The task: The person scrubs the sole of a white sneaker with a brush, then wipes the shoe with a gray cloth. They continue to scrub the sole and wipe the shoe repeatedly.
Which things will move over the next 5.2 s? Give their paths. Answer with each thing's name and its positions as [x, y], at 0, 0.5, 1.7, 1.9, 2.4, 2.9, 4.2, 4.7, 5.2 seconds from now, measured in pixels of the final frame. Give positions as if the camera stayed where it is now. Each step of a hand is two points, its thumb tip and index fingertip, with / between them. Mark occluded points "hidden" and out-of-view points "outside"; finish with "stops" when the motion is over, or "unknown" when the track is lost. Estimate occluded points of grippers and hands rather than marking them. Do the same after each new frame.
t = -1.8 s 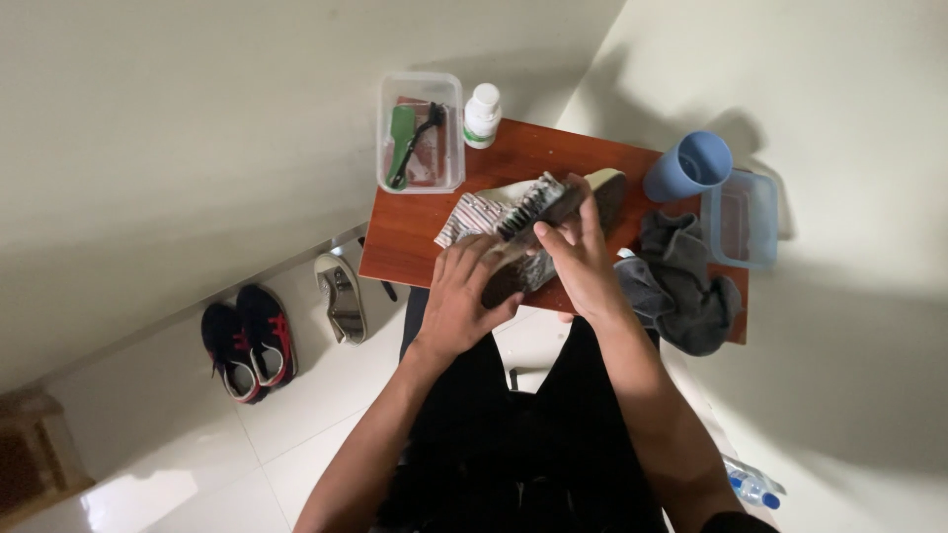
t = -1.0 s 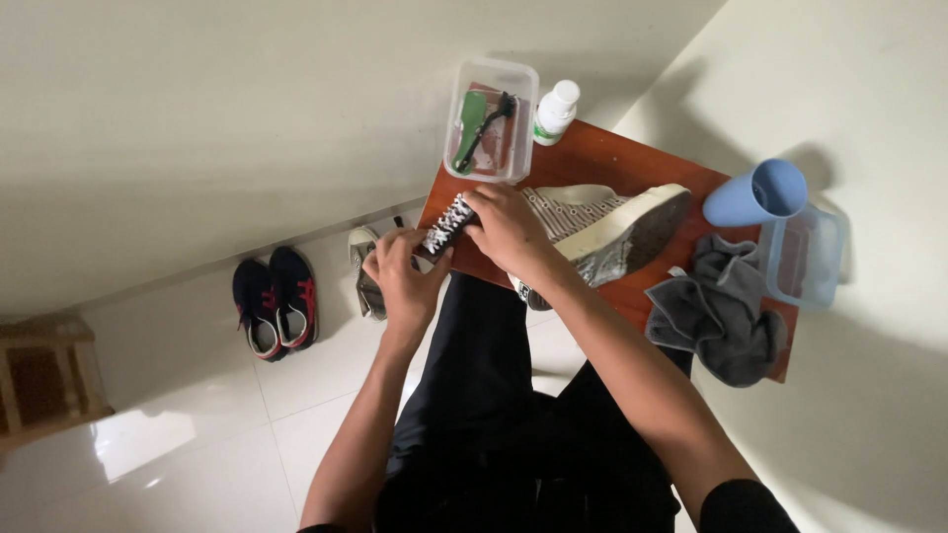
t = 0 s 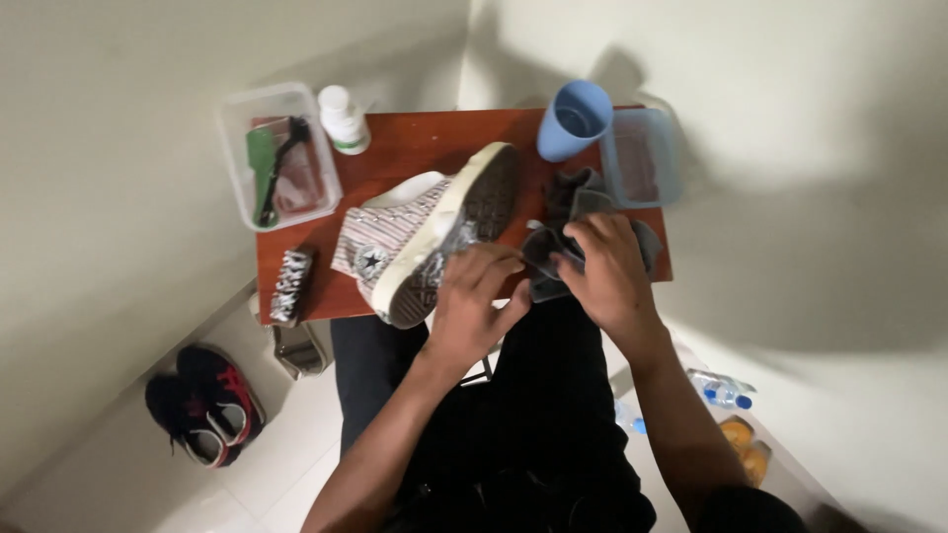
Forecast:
white striped high-top sneaker: [425, 237] [425, 237] [440, 219] [438, 216] [436, 213] [431, 212] [431, 214] [436, 224] [431, 225]
gray cloth: [578, 237] [581, 242] [561, 248] [560, 246] [558, 246] [563, 242] [549, 233] [552, 236] [501, 250]
left hand: [532, 281]/[525, 267] [551, 223]/[553, 213] [425, 263]/[417, 233] [420, 261]/[420, 234] [422, 262]/[416, 233] [424, 254]/[417, 249] [455, 266]/[437, 250] [419, 311]/[410, 268] [423, 311]/[397, 248]
right hand: [556, 259]/[566, 231] [607, 216]/[612, 214] [410, 340]/[432, 266] [409, 351]/[428, 277] [422, 318]/[448, 249] [505, 235]/[501, 230] [460, 266]/[447, 264] [497, 286]/[527, 216] [467, 272]/[464, 238]

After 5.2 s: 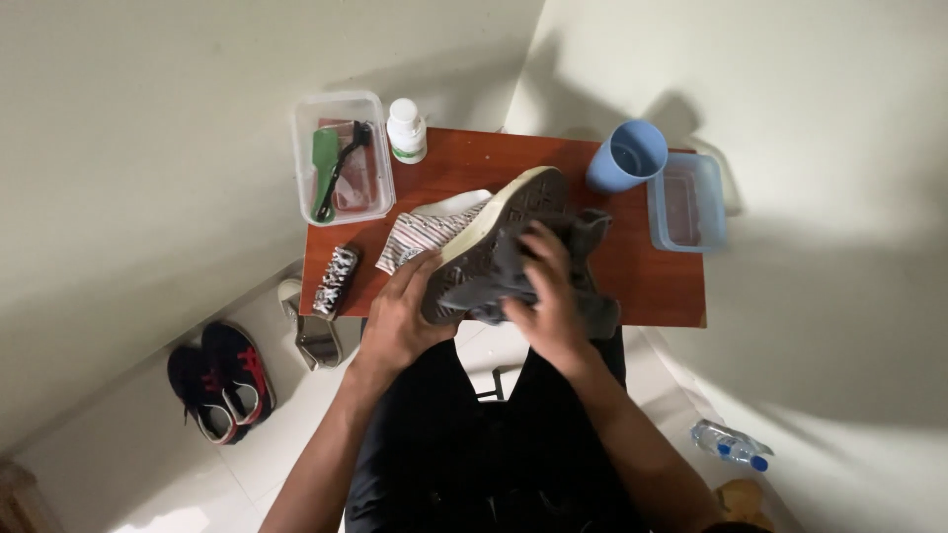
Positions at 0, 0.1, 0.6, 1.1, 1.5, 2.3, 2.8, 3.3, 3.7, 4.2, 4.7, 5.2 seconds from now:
gray cloth: [541, 274] [542, 270] [539, 273] [528, 266] [521, 282] [527, 272] [519, 264] [532, 271] [502, 305] [638, 273] [602, 275] [617, 282]
left hand: [457, 323]/[442, 258] [458, 322]/[442, 258] [452, 322]/[441, 255] [456, 318]/[441, 253] [464, 316]/[442, 249] [463, 314]/[441, 246] [466, 312]/[442, 245] [475, 304]/[438, 236] [464, 306]/[439, 231] [455, 307]/[440, 236] [447, 307]/[446, 253] [462, 317]/[443, 259]
right hand: [506, 291]/[509, 258] [491, 287]/[484, 256] [496, 312]/[491, 280] [512, 299]/[523, 276] [498, 352]/[481, 312] [536, 251]/[552, 225] [492, 268]/[498, 245] [546, 262]/[579, 242] [505, 292]/[509, 266] [661, 239]/[685, 198] [572, 255]/[588, 221] [538, 276]/[554, 239]

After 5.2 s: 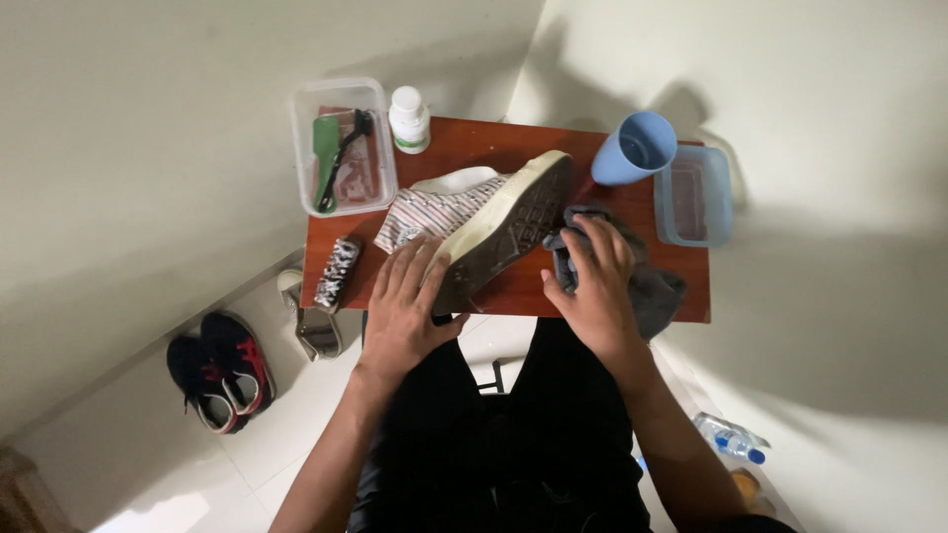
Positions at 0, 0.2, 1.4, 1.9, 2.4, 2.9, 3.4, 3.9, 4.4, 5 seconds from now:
dark wooden scrub brush: [336, 272] [336, 272] [367, 243] [432, 226] [522, 213] [674, 215] [714, 186] [688, 179] [712, 178] [628, 202]
left hand: [467, 312]/[449, 255] [462, 311]/[430, 262] [383, 283]/[347, 242] [425, 267]/[406, 223] [511, 250]/[498, 206] [683, 248]/[669, 193] [683, 253]/[689, 223] [668, 260]/[677, 228] [666, 243]/[672, 221] [480, 285]/[484, 212]
right hand: [544, 271]/[561, 234] [499, 281]/[508, 246] [365, 285]/[372, 259] [434, 251]/[438, 224] [523, 237]/[525, 213] [672, 247]/[682, 222] [703, 203]/[725, 187] [685, 198]/[701, 191] [710, 191]/[718, 186] [639, 229]/[656, 188]

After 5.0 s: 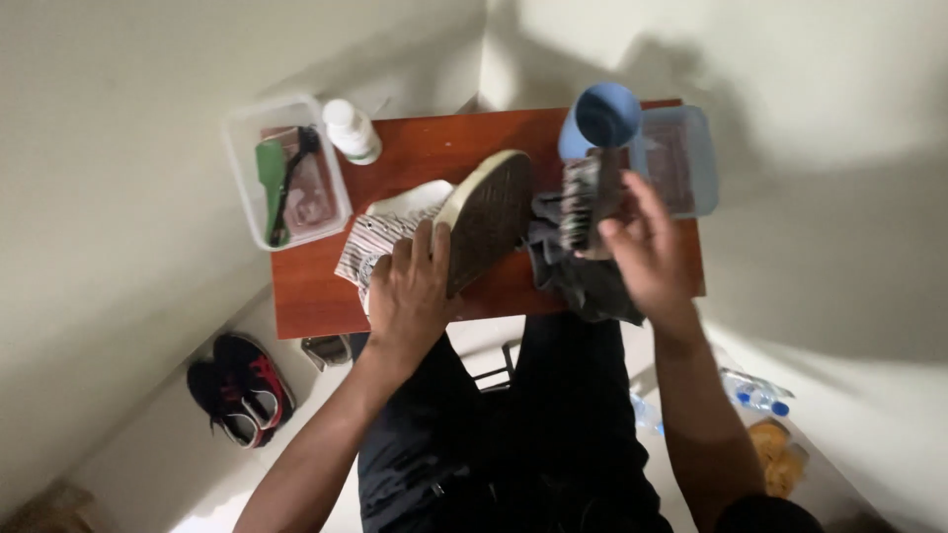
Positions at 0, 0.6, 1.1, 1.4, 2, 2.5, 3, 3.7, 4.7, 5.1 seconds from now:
dark wooden scrub brush: [590, 201] [487, 265] [462, 246] [454, 243] [434, 220] [442, 222] [484, 258] [469, 207] [498, 289] [475, 289]
white striped high-top sneaker: [449, 232] [430, 251] stops
left hand: [455, 302]/[442, 230] [456, 322]/[423, 241] [454, 313]/[421, 242] [454, 310]/[422, 244] [454, 309]/[422, 241] [455, 310]/[425, 243] [456, 309]/[425, 243] [455, 311]/[423, 240] [461, 315]/[422, 243] [465, 315]/[422, 243]
right hand: [604, 230]/[619, 181] [496, 299]/[495, 255] [467, 278]/[463, 230] [455, 269]/[450, 224] [440, 250]/[432, 203] [446, 249]/[442, 204] [482, 288]/[485, 246] [471, 235]/[469, 191] [496, 316]/[499, 275] [475, 318]/[472, 279]

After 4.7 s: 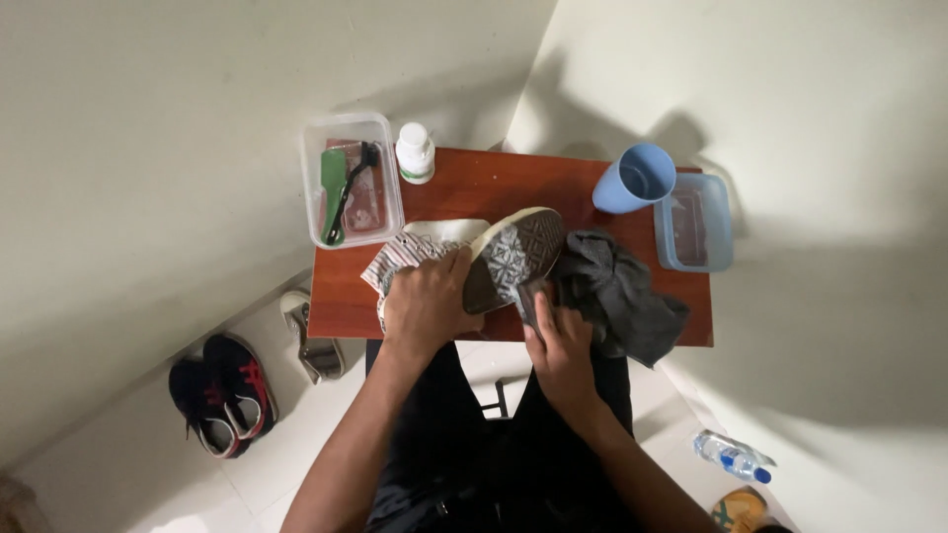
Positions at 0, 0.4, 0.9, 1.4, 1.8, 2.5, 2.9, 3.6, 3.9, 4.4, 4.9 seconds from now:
dark wooden scrub brush: [533, 303] [512, 300] [509, 271] [531, 242] [522, 221] [516, 226] [533, 252] [524, 236] [537, 286] [533, 302] [513, 298]
left hand: [490, 326]/[464, 253] [493, 326]/[463, 253] [492, 326]/[462, 252] [492, 324]/[461, 254] [494, 321]/[463, 252] [493, 325]/[461, 256] [492, 327]/[461, 257] [495, 330]/[463, 257] [492, 329]/[460, 258] [487, 326]/[458, 254] [466, 323]/[461, 260]
right hand: [527, 329]/[537, 290] [508, 328]/[513, 290] [504, 305]/[510, 263] [522, 274]/[530, 232] [522, 241]/[532, 199] [517, 256]/[525, 213] [529, 277]/[540, 236] [525, 257]/[531, 215] [533, 311]/[541, 270] [526, 323]/[540, 286] [508, 322]/[518, 283]

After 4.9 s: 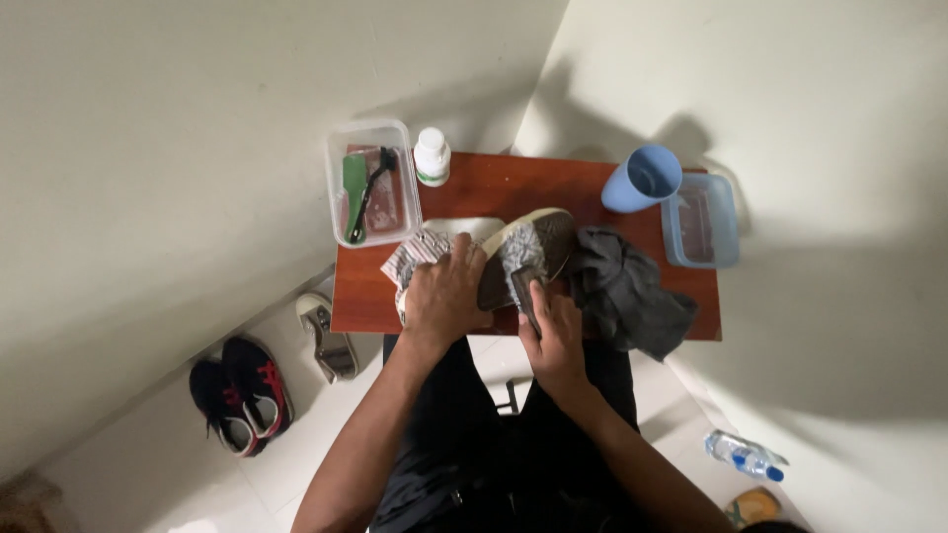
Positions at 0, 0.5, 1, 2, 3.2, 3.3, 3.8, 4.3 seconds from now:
dark wooden scrub brush: [526, 293] [528, 296] [528, 274] [535, 272] [537, 273] [537, 296] [523, 278] [524, 259]
left hand: [481, 319]/[476, 258] [492, 309]/[476, 254] [493, 314]/[478, 255] [498, 312]/[479, 254] stops
right hand: [521, 317]/[531, 279] [521, 316]/[532, 279] [525, 301]/[531, 260] [532, 297]/[540, 256] [534, 301]/[539, 262] [535, 320]/[541, 283] [520, 305]/[525, 266] [520, 284]/[525, 244]

